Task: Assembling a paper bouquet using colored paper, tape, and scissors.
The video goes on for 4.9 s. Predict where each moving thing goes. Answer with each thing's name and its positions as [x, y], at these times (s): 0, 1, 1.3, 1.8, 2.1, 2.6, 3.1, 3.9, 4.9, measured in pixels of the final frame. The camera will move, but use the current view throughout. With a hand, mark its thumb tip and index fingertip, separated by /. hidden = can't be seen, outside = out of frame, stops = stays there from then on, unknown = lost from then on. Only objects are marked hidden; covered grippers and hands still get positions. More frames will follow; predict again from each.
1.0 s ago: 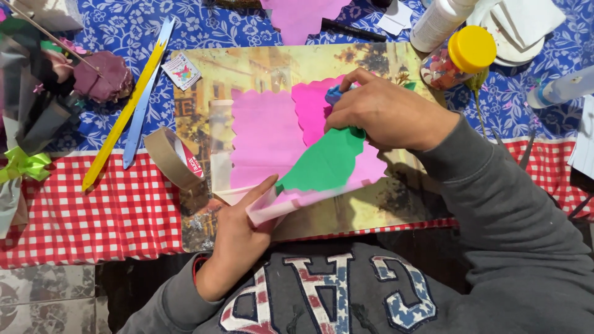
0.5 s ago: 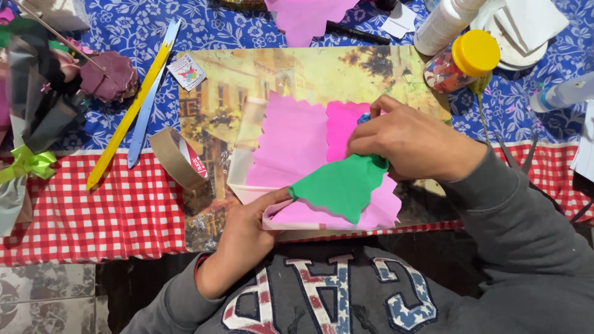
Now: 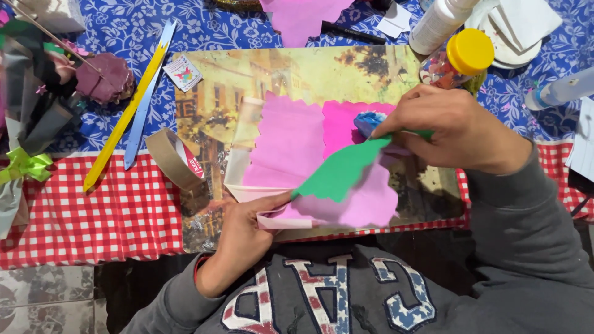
green scalloped paper: [342, 173] [357, 185] [352, 197] [356, 214] [360, 224] [352, 208] [343, 210] [338, 209] [337, 194]
left hand: [283, 222]/[296, 189] [285, 223]/[297, 196] [284, 226]/[299, 198] [282, 227]/[298, 201] [273, 232]/[302, 209] [287, 222]/[286, 184] [272, 223]/[284, 194] [262, 237]/[278, 207] [271, 235]/[277, 203]
right hand: [400, 142]/[378, 133] [400, 213]/[376, 202] [384, 184]/[336, 161] [399, 228]/[337, 192] [370, 220]/[338, 187] [334, 189]/[322, 175] [335, 184]/[324, 181] [384, 219]/[340, 193] [367, 208]/[344, 197]

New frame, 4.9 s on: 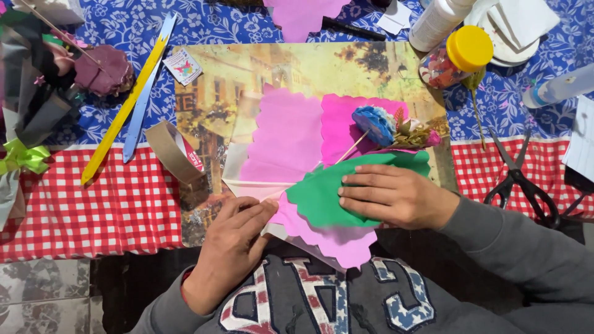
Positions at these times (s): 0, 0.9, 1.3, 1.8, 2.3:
green scalloped paper: [334, 195] [360, 162] [347, 155] [331, 146] [332, 167]
left hand: [268, 236]/[275, 204] [262, 215]/[252, 211] [264, 214]/[256, 208] [267, 213]/[263, 202] [262, 220]/[283, 183]
right hand: [364, 209]/[341, 198] [340, 166]/[342, 155] [347, 165]/[341, 148] [355, 165]/[335, 154] [363, 172]/[342, 166]

